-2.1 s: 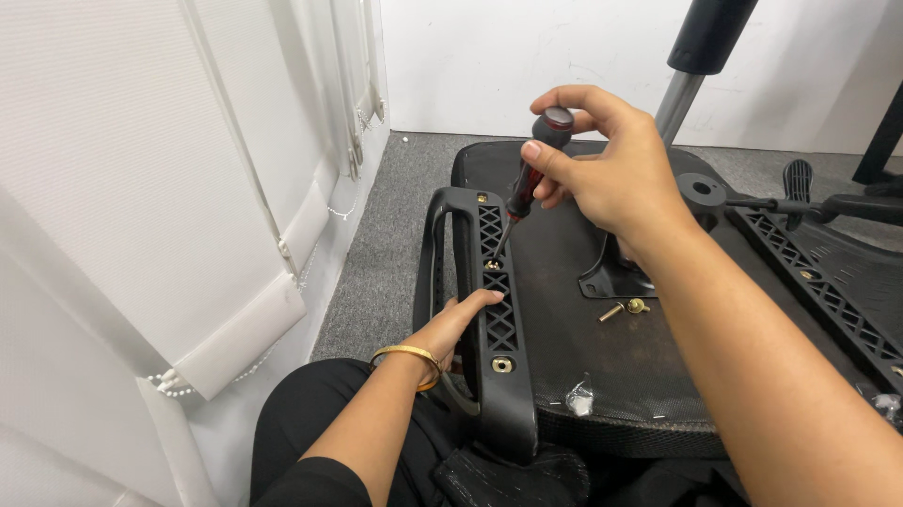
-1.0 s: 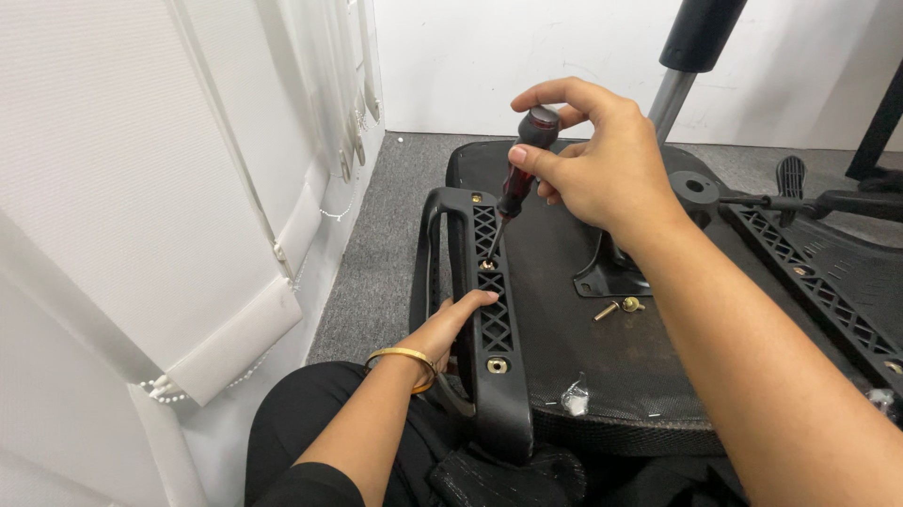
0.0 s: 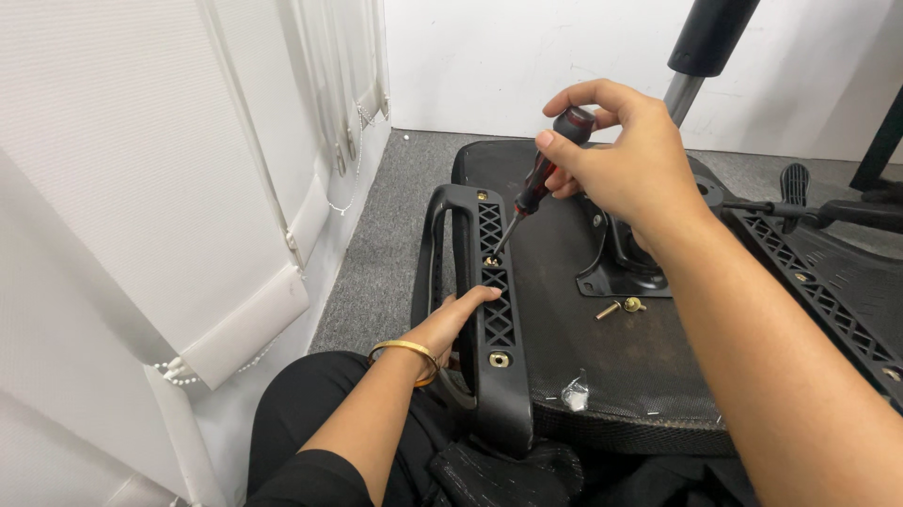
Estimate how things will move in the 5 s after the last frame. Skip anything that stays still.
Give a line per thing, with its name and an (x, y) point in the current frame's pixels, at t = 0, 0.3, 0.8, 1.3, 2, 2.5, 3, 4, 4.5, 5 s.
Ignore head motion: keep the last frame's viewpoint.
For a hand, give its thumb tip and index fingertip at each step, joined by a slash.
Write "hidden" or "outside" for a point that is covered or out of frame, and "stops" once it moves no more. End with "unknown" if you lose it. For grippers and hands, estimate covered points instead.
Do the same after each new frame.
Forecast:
right hand: (543, 142)/(548, 115) (554, 149)/(548, 106) (538, 155)/(534, 114) (540, 154)/(538, 115) (532, 154)/(529, 102) (545, 148)/(536, 105) (537, 148)/(535, 90) (534, 148)/(536, 99) (536, 151)/(532, 97) (530, 153)/(527, 104)

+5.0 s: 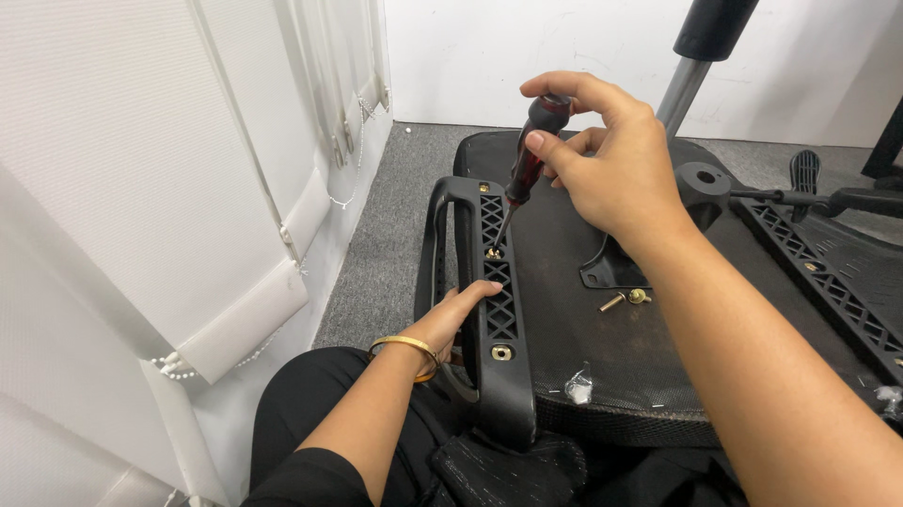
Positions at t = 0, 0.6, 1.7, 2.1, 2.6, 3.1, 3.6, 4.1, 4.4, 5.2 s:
right hand: (529, 140)/(526, 89) (542, 136)/(550, 91) (536, 139)/(557, 88) (530, 141)/(536, 80) (547, 136)/(552, 69) (541, 137)/(540, 81) (540, 142)/(536, 84) (555, 132)/(548, 84) (524, 138)/(539, 84) (531, 137)/(516, 74)

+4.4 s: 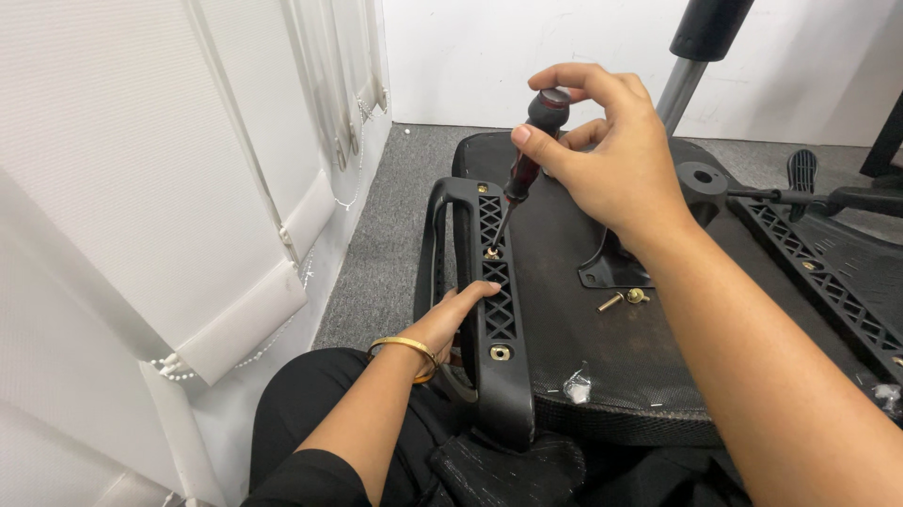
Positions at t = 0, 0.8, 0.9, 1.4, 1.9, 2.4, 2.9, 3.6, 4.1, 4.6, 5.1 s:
black and red screwdriver: (526, 168) (518, 166) (520, 165) (521, 162) (522, 162) (524, 161) (520, 165) (515, 161) (520, 164) (530, 191) (532, 185)
right hand: (521, 138)/(537, 84) (529, 137)/(513, 75) (529, 135)/(516, 75) (527, 128)/(527, 70) (535, 131)/(525, 68) (544, 134)/(533, 65) (532, 133)/(521, 78) (524, 133)/(515, 76) (524, 138)/(524, 81) (538, 177)/(555, 117) (545, 165)/(566, 112)

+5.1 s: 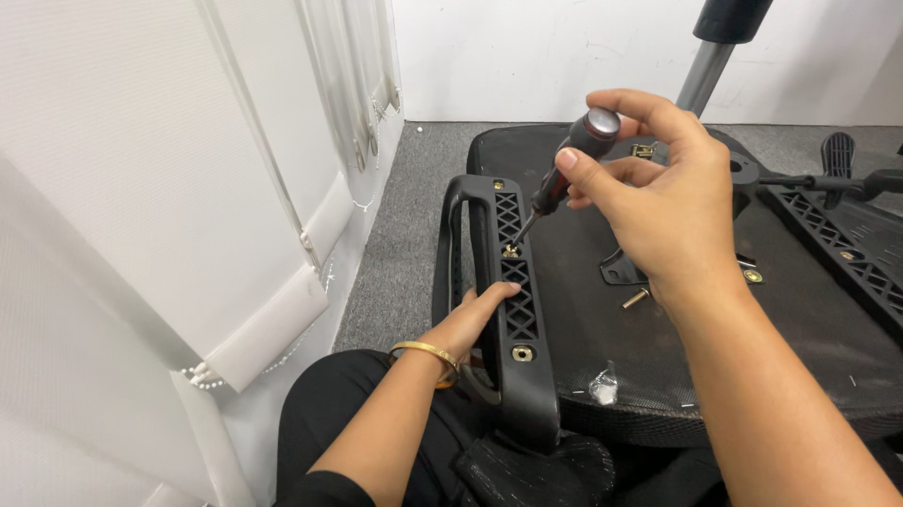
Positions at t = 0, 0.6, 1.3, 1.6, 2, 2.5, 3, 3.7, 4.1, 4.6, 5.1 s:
black and red screwdriver: (556, 182) (566, 189) (562, 197) (564, 191) (552, 199) (603, 186) (578, 181) (547, 163) (543, 162) (547, 165) (541, 177)
left hand: (515, 288)/(474, 293) (515, 282)/(469, 287) (518, 291)/(469, 289) (513, 283)/(474, 286) (495, 265)/(485, 284) (502, 272)/(470, 241) (509, 258)/(506, 243) (512, 257)/(507, 240) (511, 255)/(505, 239) (512, 256)/(509, 233) (487, 265)/(468, 245)
right hand: (570, 161)/(590, 106) (574, 174)/(597, 115) (569, 179)/(591, 128) (584, 178)/(595, 118) (570, 202)/(578, 126) (637, 161)/(669, 122) (609, 136)/(645, 98) (562, 119)/(582, 75) (554, 118)/(566, 74) (562, 122)/(567, 74) (552, 141)/(554, 83)

